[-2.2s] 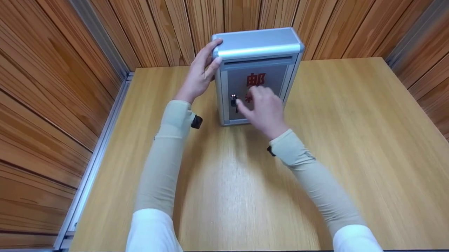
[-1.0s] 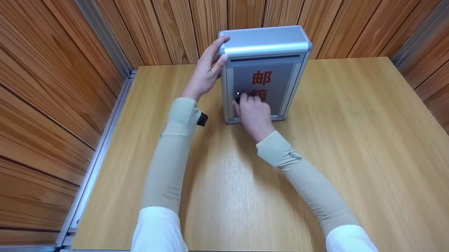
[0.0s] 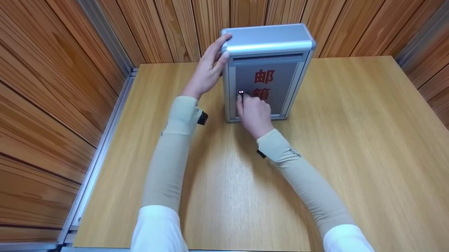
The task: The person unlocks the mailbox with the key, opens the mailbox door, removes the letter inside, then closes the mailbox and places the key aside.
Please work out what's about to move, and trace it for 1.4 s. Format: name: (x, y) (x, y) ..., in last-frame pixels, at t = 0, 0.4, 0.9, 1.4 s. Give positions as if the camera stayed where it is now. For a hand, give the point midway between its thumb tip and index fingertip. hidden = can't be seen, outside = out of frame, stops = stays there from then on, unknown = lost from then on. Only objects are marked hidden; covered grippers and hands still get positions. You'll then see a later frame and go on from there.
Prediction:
black-headed keys: (241, 96) (241, 97) (242, 100) (248, 110)
right hand: (244, 104) (244, 104) (246, 108) (253, 118)

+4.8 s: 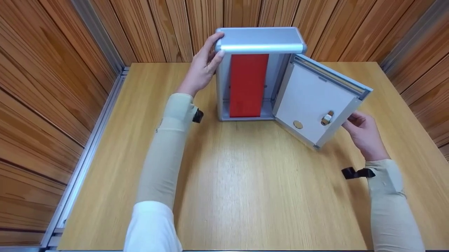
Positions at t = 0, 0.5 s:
right hand: (342, 114) (374, 107)

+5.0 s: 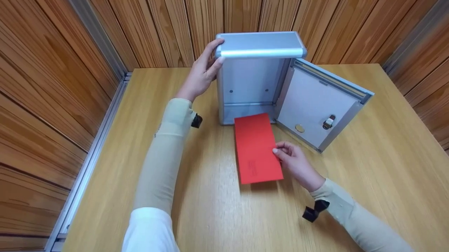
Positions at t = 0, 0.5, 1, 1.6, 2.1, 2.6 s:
red envelope: (257, 148) (257, 160) (256, 163) stops
right hand: (276, 149) (275, 162) (275, 164) (273, 165) (272, 164) (371, 110)

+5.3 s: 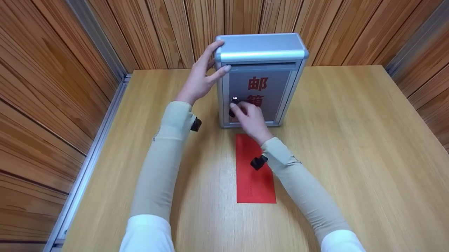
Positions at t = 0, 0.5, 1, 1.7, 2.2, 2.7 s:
black-headed keys: (234, 106) (234, 108) (235, 105) (235, 107) (238, 121) (280, 142)
right hand: (235, 110) (236, 107) (236, 108) (235, 110) (238, 123) (281, 148)

